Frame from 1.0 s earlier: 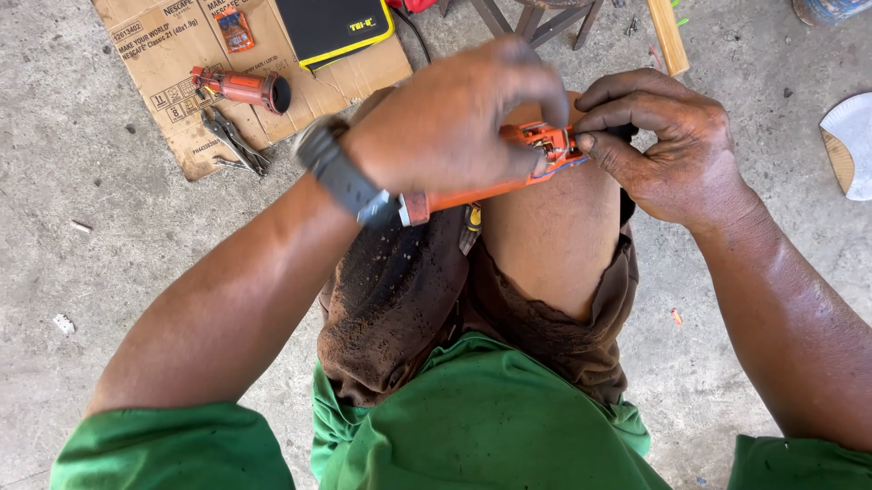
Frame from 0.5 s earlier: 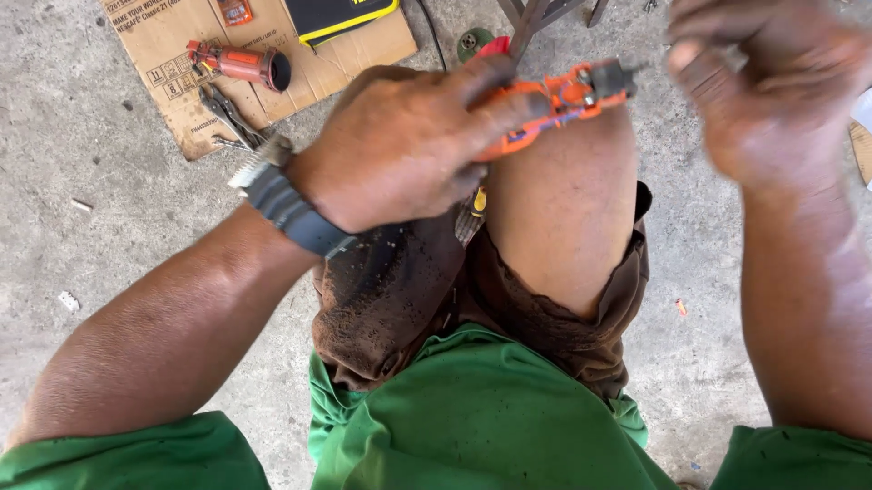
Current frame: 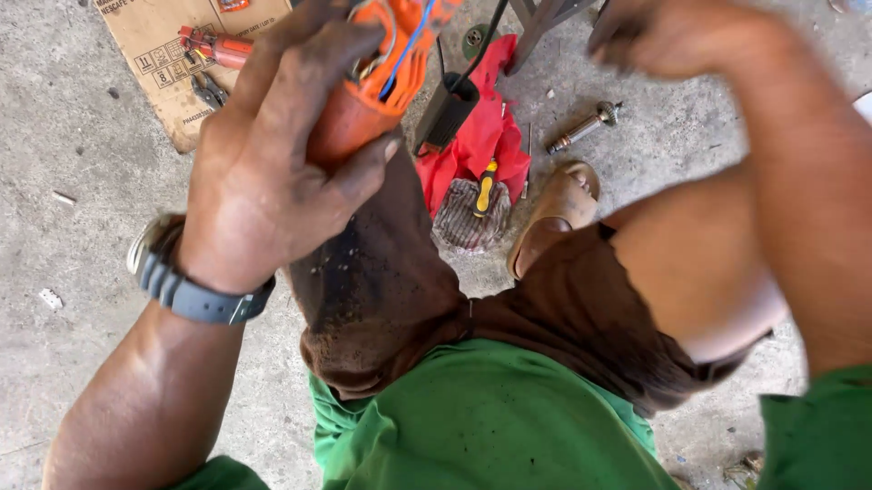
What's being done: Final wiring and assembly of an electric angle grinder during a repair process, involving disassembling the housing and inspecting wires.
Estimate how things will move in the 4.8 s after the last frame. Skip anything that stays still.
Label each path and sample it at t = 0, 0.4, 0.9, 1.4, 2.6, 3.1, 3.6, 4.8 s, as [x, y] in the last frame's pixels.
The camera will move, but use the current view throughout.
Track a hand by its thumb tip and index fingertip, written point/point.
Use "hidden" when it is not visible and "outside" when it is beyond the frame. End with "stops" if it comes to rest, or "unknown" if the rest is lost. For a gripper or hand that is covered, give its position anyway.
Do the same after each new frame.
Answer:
orange angle grinder body: [368, 84] [313, 101] [337, 89] [461, 112] [503, 136] [502, 149] stops
yellow and black screwdriver: [489, 174] [482, 201] [553, 97] outside [685, 238] [641, 186] [650, 189] [692, 304]
left hand: [379, 137]/[364, 32] [321, 163]/[295, 51] [331, 169]/[322, 58] [439, 163]/[487, 68] [501, 161]/[551, 108] [511, 111]/[534, 107] [528, 115]/[517, 105] [529, 108]/[529, 102]
right hand: [587, 73]/[576, 73] [481, 184]/[508, 166] [590, 102]/[589, 57] outside [636, 236]/[681, 193] [569, 127]/[570, 107] [561, 103]/[578, 89] [628, 153]/[574, 107]

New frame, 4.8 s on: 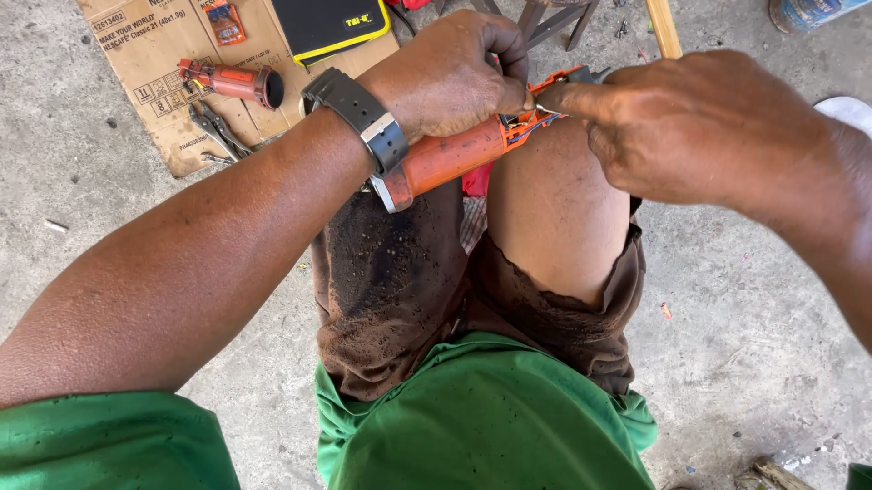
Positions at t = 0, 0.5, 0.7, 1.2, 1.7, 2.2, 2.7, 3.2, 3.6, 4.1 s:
orange angle grinder body: [485, 142] [486, 140] [487, 142] [488, 136] [488, 139] [492, 130] [504, 118] [501, 144] [514, 145] [511, 152]
yellow and black screwdriver: [668, 120] [680, 112] [693, 110] [674, 98] [599, 118] [605, 154] [621, 156] [661, 179] [623, 254] [653, 148]
left hand: [513, 101]/[513, 96] [519, 96]/[514, 93] [522, 97]/[516, 91] [528, 101]/[516, 91] [499, 75]/[517, 71] [496, 172]/[498, 132] [495, 113]/[479, 94] [474, 170]/[515, 112] [479, 181]/[541, 138] [477, 188]/[561, 123]
right hand: [608, 135]/[555, 99] [606, 123]/[584, 116] [561, 117]/[575, 110] [589, 100]/[594, 93] [552, 110]/[584, 103] [546, 102]/[590, 128] [545, 97]/[555, 107] [596, 107]/[583, 123] [634, 181]/[621, 174] [594, 127]/[579, 127]

